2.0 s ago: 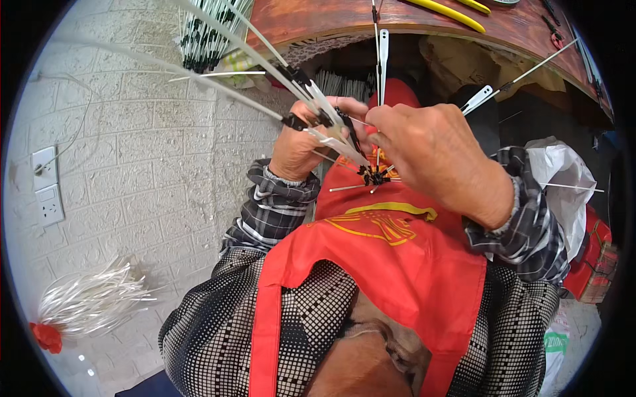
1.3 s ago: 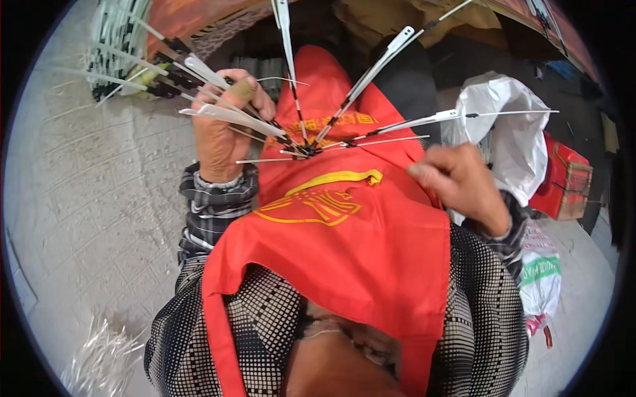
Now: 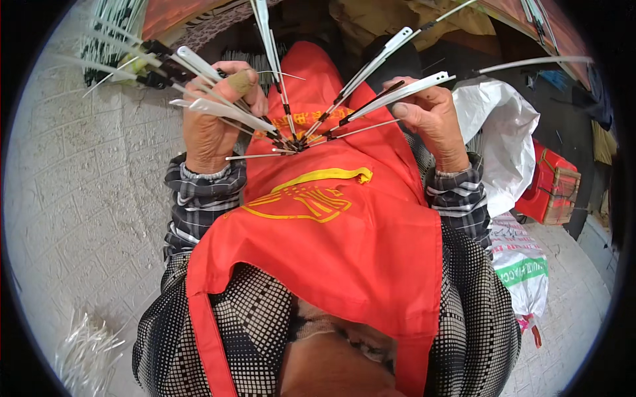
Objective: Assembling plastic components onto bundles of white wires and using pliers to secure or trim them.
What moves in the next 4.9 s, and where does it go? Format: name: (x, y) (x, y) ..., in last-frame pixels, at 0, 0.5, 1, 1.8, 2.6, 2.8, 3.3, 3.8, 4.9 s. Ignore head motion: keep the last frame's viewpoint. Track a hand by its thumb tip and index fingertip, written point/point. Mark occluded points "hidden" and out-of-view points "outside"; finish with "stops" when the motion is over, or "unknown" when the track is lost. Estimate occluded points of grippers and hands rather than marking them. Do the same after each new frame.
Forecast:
white umbrella rib assembly with black joints: (288, 127) (270, 124) (266, 121) (268, 125) (273, 123) stops
left hand: (246, 72)/(249, 79) (252, 74)/(252, 77) (256, 70)/(261, 67) (233, 114)/(263, 94) (246, 102)/(258, 76) (248, 101)/(262, 72) (240, 95)/(268, 70) (248, 89)/(258, 65) (251, 91)/(262, 63)
right hand: (396, 104)/(387, 90) (322, 85)/(325, 76) (296, 85)/(283, 62) (288, 84)/(278, 85) (299, 65)/(297, 64) (304, 66)/(298, 65) (301, 68)/(294, 67) (305, 62)/(303, 61) (305, 58)/(302, 59)

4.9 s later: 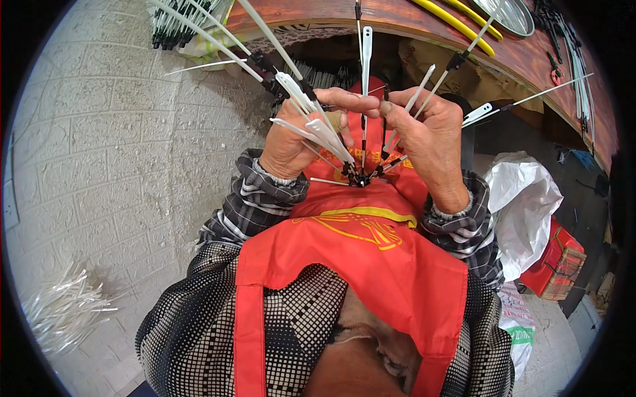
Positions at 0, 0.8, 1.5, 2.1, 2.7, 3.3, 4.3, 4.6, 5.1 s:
white umbrella rib assembly with black joints: (344, 154) (347, 150) (355, 142) (351, 162) (347, 178) (348, 158) (351, 149) (352, 151) (350, 144)
left hand: (337, 123)/(355, 100) (352, 115)/(372, 106) (325, 106)/(339, 86) (308, 111)/(343, 96) (301, 146)/(328, 137) (320, 130)/(340, 114) (327, 118)/(349, 94) (329, 121)/(349, 97) (331, 117)/(349, 88)
right hand: (390, 107)/(386, 105) (384, 106)/(382, 104) (430, 138)/(432, 144) (427, 156)/(415, 128) (401, 163)/(398, 162) (382, 137)/(385, 139) (382, 125)/(389, 128) (384, 126)/(389, 127) (380, 134)/(383, 133)

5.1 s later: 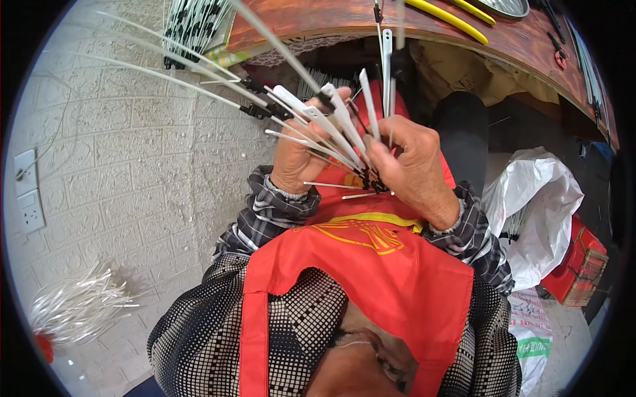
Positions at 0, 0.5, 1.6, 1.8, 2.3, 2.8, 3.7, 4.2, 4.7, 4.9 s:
white umbrella rib assembly with black joints: (348, 151) (347, 153) (331, 160) (330, 163) (326, 162) (329, 162) (332, 158) (332, 159) stops
left hand: (325, 126)/(344, 96) (309, 122)/(328, 98) (286, 124)/(303, 130) (284, 138)/(309, 130) (276, 139)/(306, 122) (291, 148)/(310, 125) (309, 127)/(327, 130) (305, 121)/(316, 136) (305, 133)/(335, 121) (306, 130)/(332, 122)
right hand: (377, 139)/(382, 138) (402, 111)/(397, 85) (358, 133)/(365, 135) (359, 139)/(368, 138) (361, 149)/(366, 143) (361, 148)/(367, 144) (363, 142)/(371, 140) stops

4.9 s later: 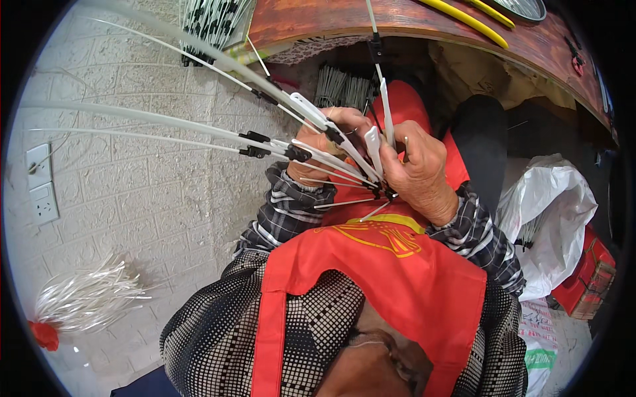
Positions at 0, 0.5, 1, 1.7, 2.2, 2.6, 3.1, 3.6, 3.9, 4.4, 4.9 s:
white umbrella rib assembly with black joints: (358, 161) (360, 161) (356, 156) (354, 152) (368, 157) (360, 163) (347, 152) (345, 164) (347, 169) (352, 167) (358, 164)
left hand: (327, 131)/(354, 123) (335, 153)/(340, 127) (339, 145)/(351, 118) (342, 124)/(356, 106) (348, 125)/(369, 97) (277, 128)/(348, 94) (308, 127)/(350, 91) (322, 123)/(366, 116) (327, 123)/(360, 118) (336, 124)/(358, 123) (335, 128)/(368, 123)
right hand: (387, 144)/(393, 140) (386, 145)/(393, 139) (384, 145)/(389, 142) (372, 148)/(374, 141) (379, 150)/(374, 129) (360, 158)/(361, 138) (355, 155)/(350, 126) (361, 159)/(360, 143) (364, 161)/(359, 144) (370, 163)/(366, 146) (369, 167)/(363, 153)

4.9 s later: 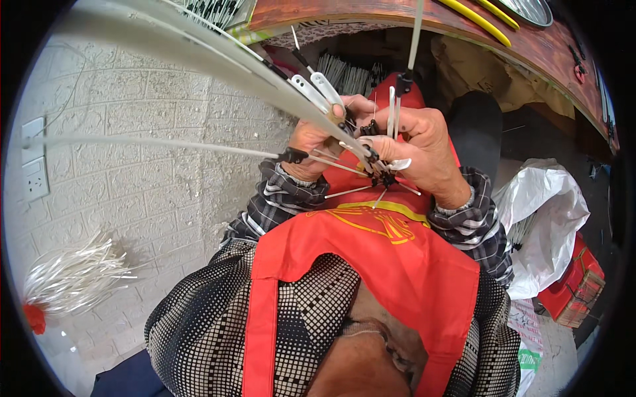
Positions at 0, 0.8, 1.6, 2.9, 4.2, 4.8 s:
white umbrella rib assembly with black joints: (356, 144) (351, 127) (358, 127) (386, 125) (374, 125) (380, 118)
left hand: (335, 107)/(368, 106) (355, 95)/(368, 89) (374, 117)/(376, 107) (381, 103)/(378, 91) outside outside
right hand: (367, 147)/(362, 133) (364, 130)/(371, 123) (367, 135)/(374, 131) (387, 116)/(394, 111) (381, 127)/(372, 116) (387, 121)/(379, 109)

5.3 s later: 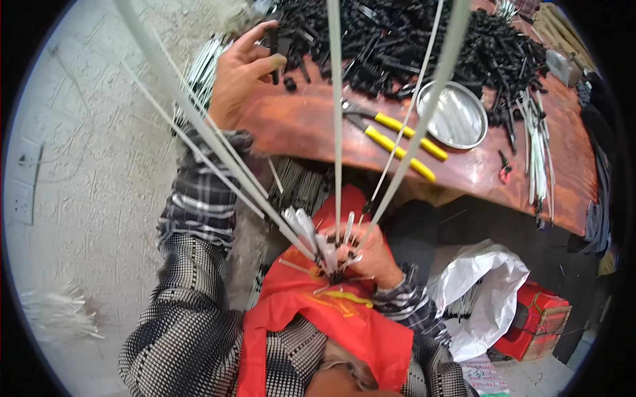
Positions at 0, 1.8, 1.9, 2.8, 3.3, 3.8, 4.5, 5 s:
white umbrella rib assembly with black joints: (326, 248) (307, 265) (306, 265) (301, 268) stops
black plastic umbrella runner: (274, 55) (314, 219) (314, 220) (302, 238) (306, 243) (314, 244) (308, 248) (307, 249)
left hand: (281, 58)/(274, 32) (303, 214)/(312, 205) (303, 218)/(312, 209) (288, 236)/(304, 226) (291, 254)/(307, 238) (297, 249)/(311, 230) (287, 259)/(310, 239) (289, 257)/(307, 237)
right hand: (329, 249)/(325, 238) (313, 266)/(308, 253) (313, 267)/(308, 253) (310, 268)/(308, 257) (313, 265)/(313, 251) (315, 265)/(317, 253) (313, 266)/(315, 257) (312, 267)/(318, 252)

